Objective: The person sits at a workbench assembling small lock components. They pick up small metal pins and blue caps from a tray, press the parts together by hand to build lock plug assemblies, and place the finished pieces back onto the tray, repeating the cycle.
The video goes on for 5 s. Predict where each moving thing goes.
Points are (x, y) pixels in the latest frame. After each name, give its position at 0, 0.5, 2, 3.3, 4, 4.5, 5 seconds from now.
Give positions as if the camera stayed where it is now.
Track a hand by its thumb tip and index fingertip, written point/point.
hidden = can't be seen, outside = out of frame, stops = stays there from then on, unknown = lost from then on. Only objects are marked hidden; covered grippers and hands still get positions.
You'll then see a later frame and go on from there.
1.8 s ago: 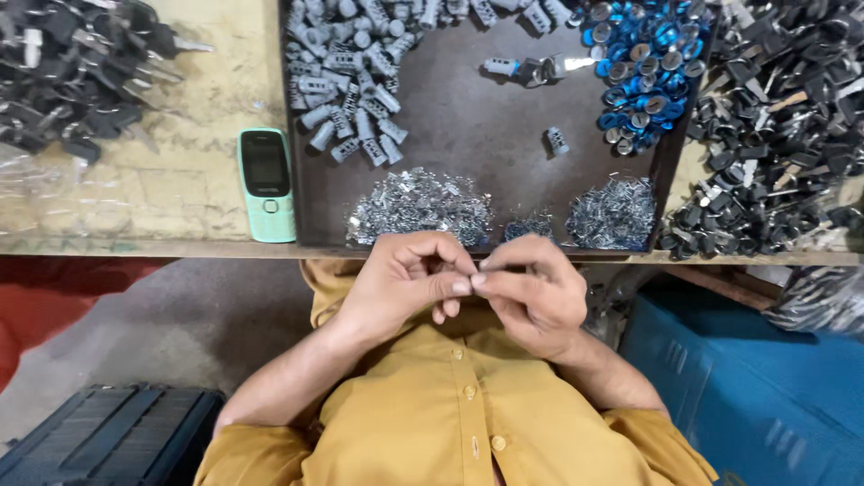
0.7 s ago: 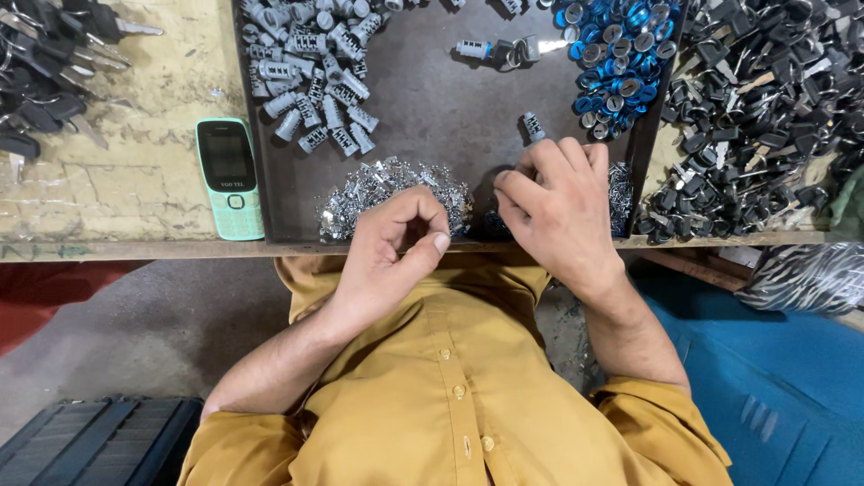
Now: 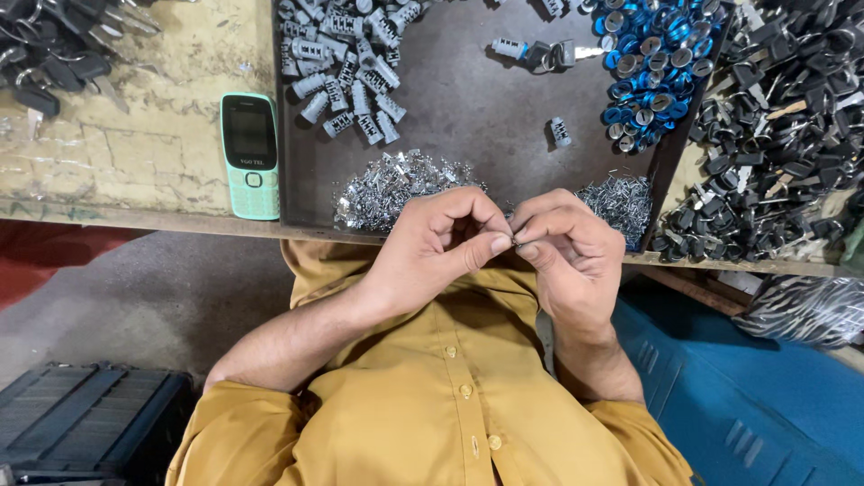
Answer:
left hand: (504, 242)/(499, 240) (506, 244)/(498, 245) (492, 235)/(488, 233) (523, 240)/(520, 245) (518, 235)/(517, 240) (518, 237)/(512, 239) (497, 225)/(489, 230)
right hand: (520, 247)/(524, 237) (524, 249)/(528, 238) (617, 188)/(626, 172) (552, 251)/(561, 248) (525, 240)/(544, 241) (523, 238)/(544, 236) (578, 149)/(600, 112)

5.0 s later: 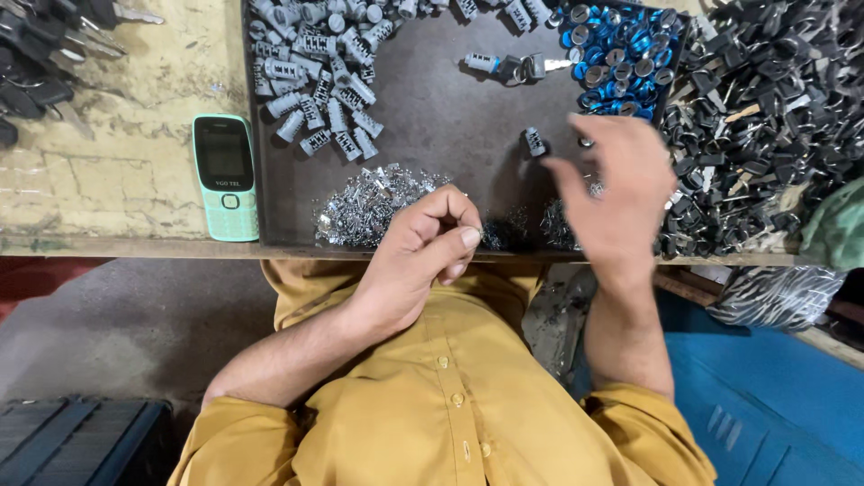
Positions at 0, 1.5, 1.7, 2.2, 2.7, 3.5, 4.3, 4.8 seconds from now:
grey lock plug: (533, 142) (487, 264) (486, 253) (471, 241) (472, 240) (474, 239) (442, 227) (442, 230)
black-headed keys on a ring with a lock plug: (518, 66) (518, 66) (518, 66) (518, 66) (518, 66) (518, 66) (515, 69) (478, 268)
blue metal cap: hidden hidden hidden hidden hidden (486, 241) (450, 224) (449, 230)
left hand: (477, 235)/(470, 240) (477, 265)/(454, 262) (476, 253)/(458, 255) (462, 252)/(462, 244) (441, 236)/(443, 228) (478, 246)/(465, 233) (445, 226)/(456, 214) (448, 233)/(455, 214)
right hand: (550, 157)/(569, 122) (500, 255)/(494, 242) (499, 251)/(494, 236) (469, 260)/(488, 235) (612, 84)/(621, 79) (490, 256)/(490, 231) (523, 87)/(527, 54) (485, 249)/(476, 235)

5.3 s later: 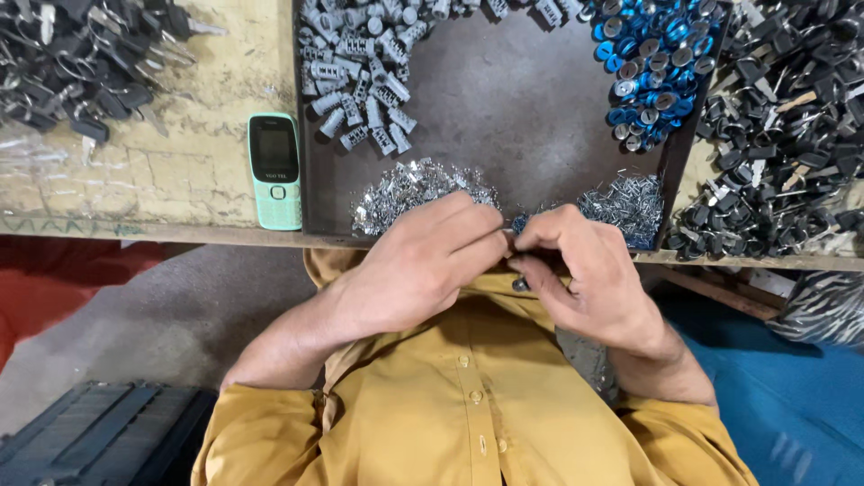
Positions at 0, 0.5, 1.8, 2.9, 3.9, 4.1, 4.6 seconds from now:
black-headed keys on a ring with a lock plug: (520, 271) (516, 243) hidden (527, 249) (528, 262) (517, 254) hidden
left hand: (482, 269)/(498, 245) (495, 243)/(497, 220) (493, 252)/(500, 233) (502, 256)/(506, 233) (502, 273)/(515, 251) (498, 254)/(499, 223) (448, 221)/(428, 183)
right hand: (518, 258)/(526, 236) (516, 236)/(507, 193) (518, 261)/(508, 217) (536, 255)/(533, 207) (496, 289)/(476, 184) (493, 279)/(482, 181) (620, 130)/(649, 30)

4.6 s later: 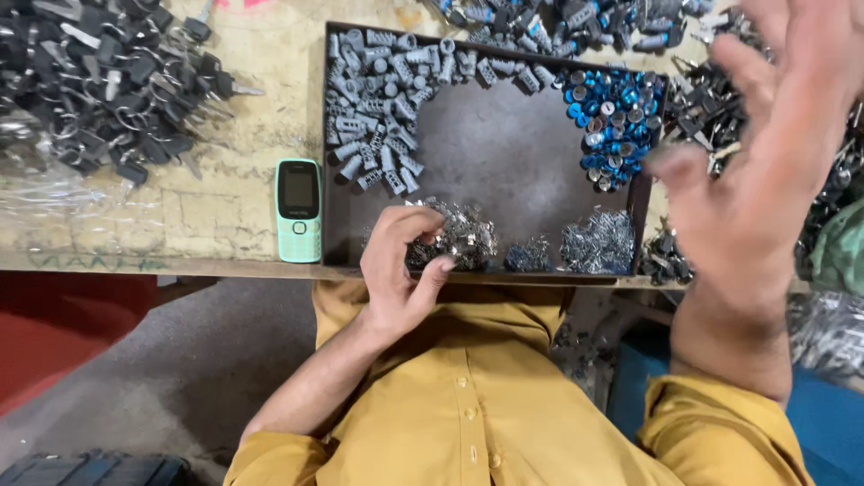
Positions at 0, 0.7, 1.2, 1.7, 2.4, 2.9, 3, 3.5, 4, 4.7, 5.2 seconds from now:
left hand: (453, 253)/(434, 221) (436, 244)/(429, 229) (458, 263)/(453, 248) (479, 300)/(472, 293) (470, 276)/(461, 276) (474, 272)/(463, 273) stops
right hand: (593, 174)/(607, 102) (471, 240)/(459, 229) (472, 259)/(473, 247) (497, 289)/(518, 267) (553, 261)/(549, 237) (535, 257)/(532, 250) (541, 246)/(539, 240) (580, 206)/(576, 198) (551, 231)/(548, 201) (538, 222)/(546, 188) (527, 234)/(532, 202)

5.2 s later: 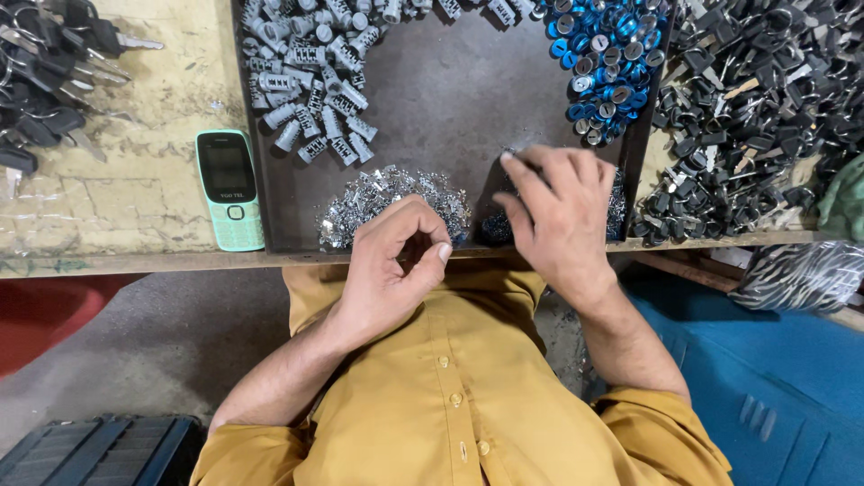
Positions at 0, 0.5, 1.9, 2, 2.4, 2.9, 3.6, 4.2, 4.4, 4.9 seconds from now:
left hand: (444, 249)/(434, 247) (445, 248)/(435, 247) (484, 237)/(477, 239) (481, 237)/(480, 239) (484, 237)/(481, 241) (483, 238)/(477, 243) (487, 250)/(482, 253) (504, 260)/(495, 263) (508, 247)/(503, 254) (503, 243)/(502, 250)
right hand: (506, 195)/(510, 158) (511, 209)/(514, 184) (493, 232)/(506, 230) (496, 228)/(507, 229) (504, 235)/(510, 228) (497, 236)/(503, 223) (613, 219)/(619, 206) (585, 230)/(583, 232) (540, 253)/(551, 248) (515, 245)/(531, 246)

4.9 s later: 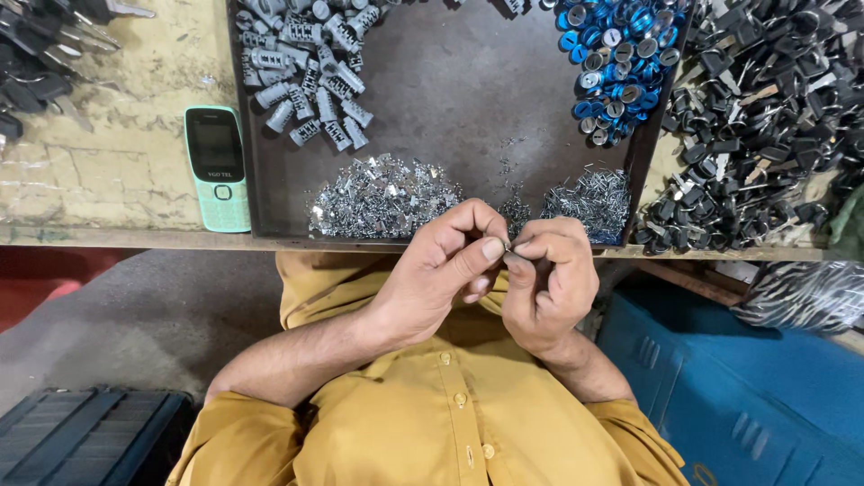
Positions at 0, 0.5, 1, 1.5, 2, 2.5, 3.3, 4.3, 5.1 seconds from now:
grey lock plug: hidden hidden hidden (458, 210) (470, 241) (468, 252) (475, 235) hidden (464, 244)
blue metal cap: hidden hidden hidden hidden hidden hidden hidden (553, 60) (478, 235)
left hand: (498, 242)/(497, 249) (495, 246)/(487, 250) (430, 236)/(423, 244) (428, 223)/(419, 229) (446, 242)/(439, 242) (452, 253)/(434, 249) (454, 238)/(445, 231) (438, 220)/(437, 213) (461, 254)/(458, 248)
right hand: (511, 245)/(527, 247) (498, 246)/(523, 237) (385, 131)/(381, 105) (454, 218)/(464, 187) (474, 241)/(475, 223) (481, 239)/(465, 223) (484, 230)/(482, 214) (560, 70)/(564, 62) (488, 248)/(493, 229)

